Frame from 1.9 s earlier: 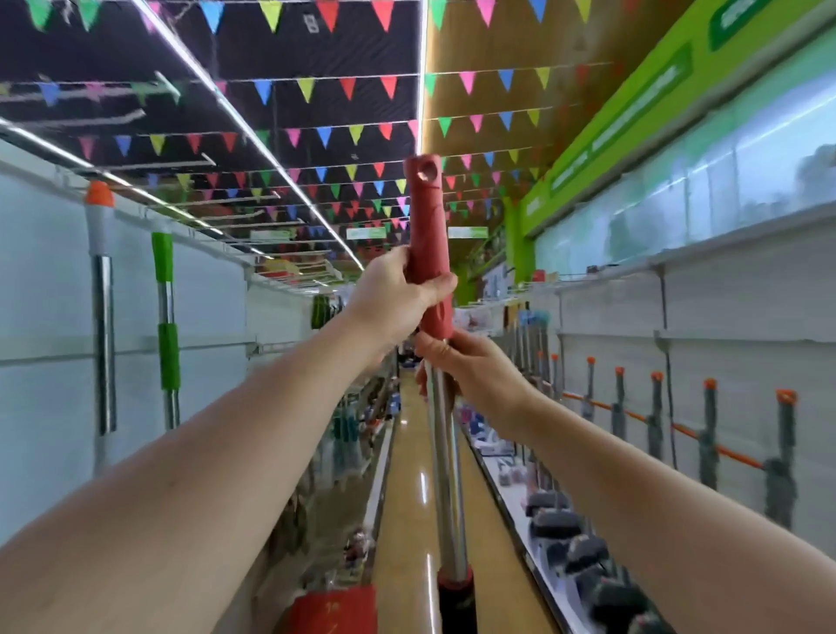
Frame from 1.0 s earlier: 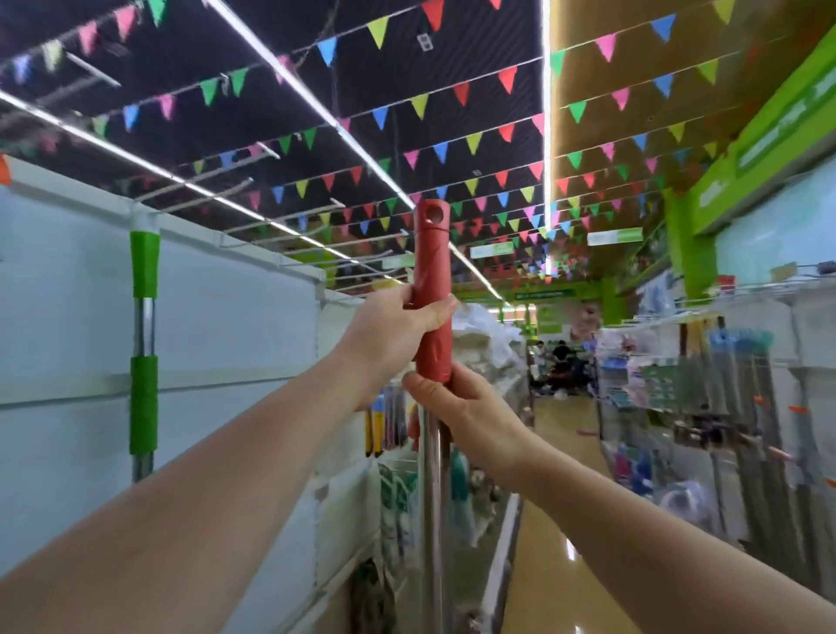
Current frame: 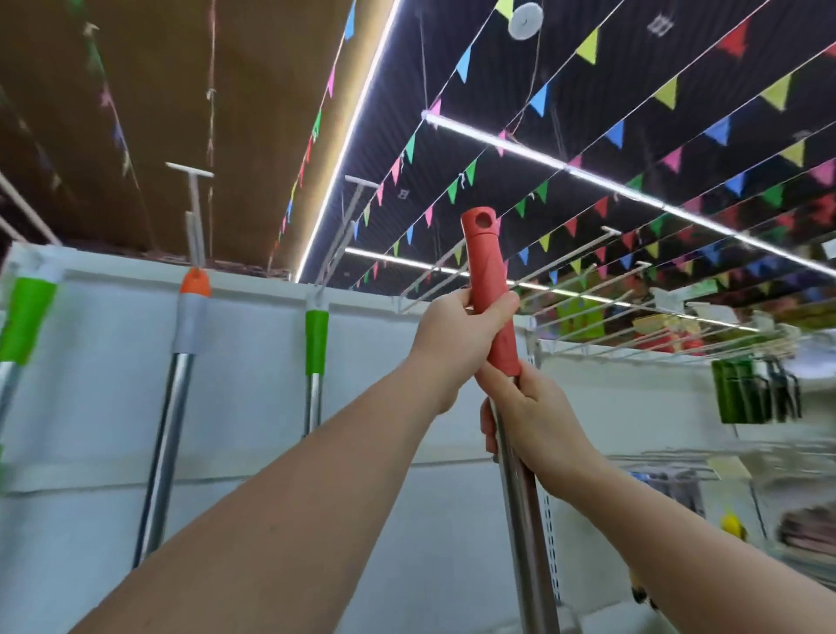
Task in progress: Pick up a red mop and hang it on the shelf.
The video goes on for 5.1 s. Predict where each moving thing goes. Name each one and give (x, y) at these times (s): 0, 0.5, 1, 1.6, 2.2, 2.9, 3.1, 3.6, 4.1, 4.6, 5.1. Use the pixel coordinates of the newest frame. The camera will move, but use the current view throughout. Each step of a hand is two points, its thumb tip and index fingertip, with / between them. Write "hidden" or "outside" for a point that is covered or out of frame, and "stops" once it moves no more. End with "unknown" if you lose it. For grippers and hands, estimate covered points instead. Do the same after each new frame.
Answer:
red mop with black foam grip: (515, 464) (505, 407) (480, 404) (456, 414) (425, 411) (418, 415) (419, 417) (443, 469) (443, 469) hidden hidden
left hand: (514, 289)/(510, 299) (504, 297)/(500, 293) (478, 309)/(467, 304) (454, 334)/(436, 327) (425, 349)/(409, 343) (418, 356)/(400, 350) (416, 362)/(391, 347) (406, 440)/(376, 429) (319, 521)/(291, 501) unknown
right hand: (470, 354)/(475, 386) (469, 334)/(467, 358) (449, 343)/(446, 364) (428, 361)/(424, 384) (405, 391)/(407, 389) (398, 394)/(399, 391) (397, 391)/(398, 389) (408, 464)/(411, 437) (313, 572)/(309, 525) unknown

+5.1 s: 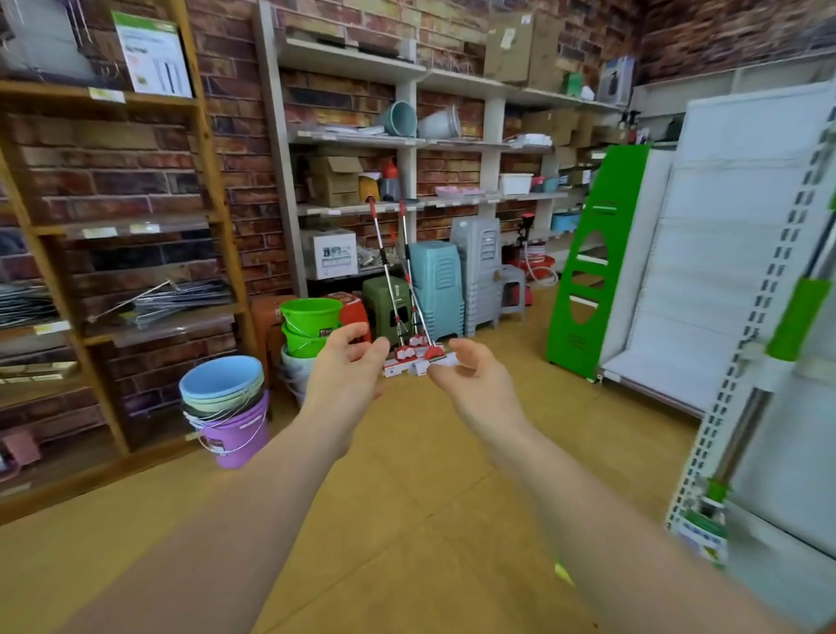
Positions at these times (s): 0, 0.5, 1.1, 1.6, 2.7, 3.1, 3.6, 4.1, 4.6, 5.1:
bright red mop with red collar: (418, 307) (418, 307) (418, 307) (418, 307) (418, 307) (418, 307) (406, 289) (412, 283) (423, 275) (434, 277)
left hand: (383, 331)/(369, 318) (368, 280)/(364, 276) (351, 245)/(351, 243) (391, 230)/(389, 230) (400, 220)/(399, 222) (397, 223)/(397, 223) (395, 235)/(393, 239) (399, 227)/(398, 229) (414, 216)/(412, 215) (420, 211)/(418, 209)
right hand: (428, 364)/(442, 336) (393, 293)/(403, 283) (391, 264)/(396, 258) (410, 244)/(416, 241) (408, 231)/(411, 230) (402, 225)/(405, 226) (397, 229)/(401, 229) (399, 224)/(403, 223) (412, 219)/(416, 217) (413, 217)/(414, 219)

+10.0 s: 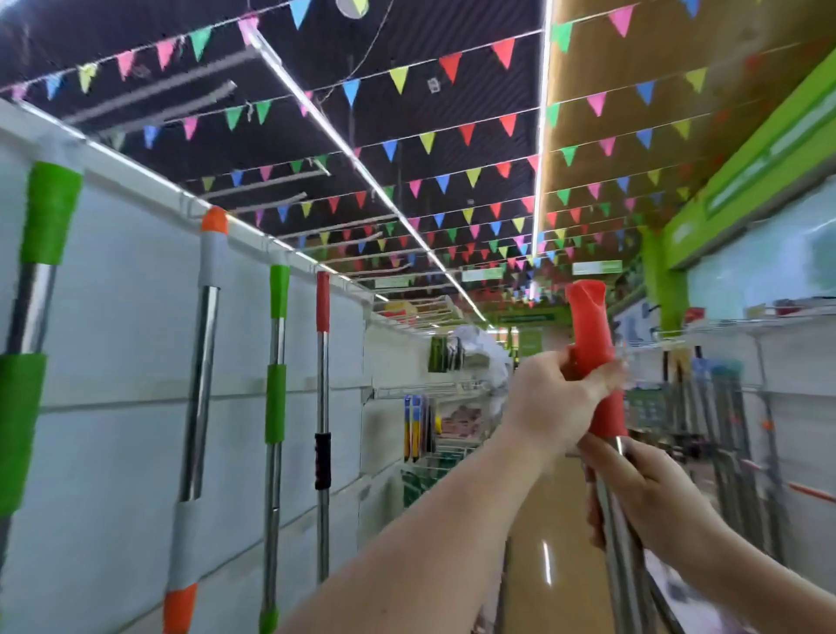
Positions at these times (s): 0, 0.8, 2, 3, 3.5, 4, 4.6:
bright red mop with red collar: (611, 490) (530, 395) (470, 362) (435, 359) (401, 360) (376, 357) (366, 361)
left hand: (627, 361)/(613, 362) (542, 335)/(534, 335) (470, 315)/(466, 308) (433, 312)/(420, 305) (403, 315)/(389, 307) (377, 317)/(367, 315) (369, 331)/(355, 320)
right hand: (569, 431)/(583, 476) (518, 365)/(522, 385) (461, 328)/(459, 342) (427, 329)/(427, 343) (392, 348)/(390, 354) (363, 349)/(370, 354) (349, 350)/(360, 354)

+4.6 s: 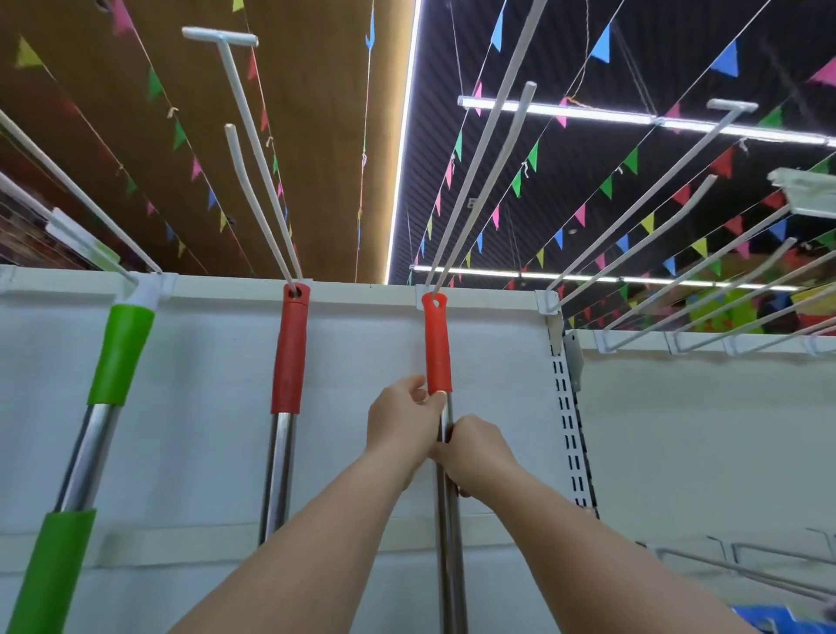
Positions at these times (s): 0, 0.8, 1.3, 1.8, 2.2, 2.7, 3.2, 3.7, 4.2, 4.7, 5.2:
bright red mop with red collar: (447, 477) outside outside hidden hidden hidden hidden hidden hidden hidden hidden
left hand: (439, 388)/(418, 368) (406, 502)/(378, 451) unknown
right hand: (429, 444)/(445, 454) (469, 539)/(460, 485) unknown

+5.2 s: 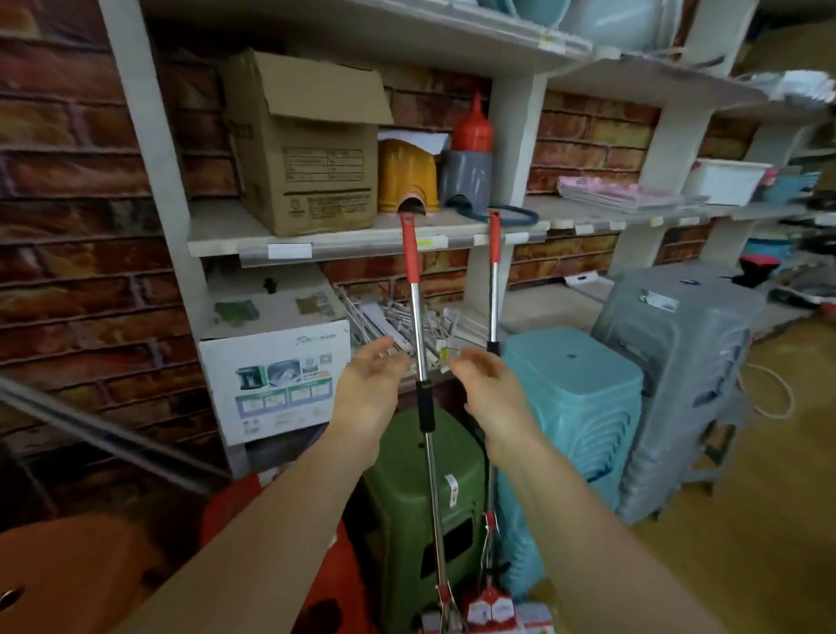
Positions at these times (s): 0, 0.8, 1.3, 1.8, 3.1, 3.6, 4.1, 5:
red sponge mop with black grip: (427, 425) (435, 347) (451, 365) (493, 379) outside hidden hidden hidden
left hand: (404, 349)/(400, 336) (422, 244)/(419, 247) (446, 238)/(436, 236) (535, 261)/(526, 247) outside unknown
right hand: (448, 355)/(452, 346) (421, 286)/(431, 284) (433, 266)/(447, 259) (486, 297)/(492, 290) outside unknown

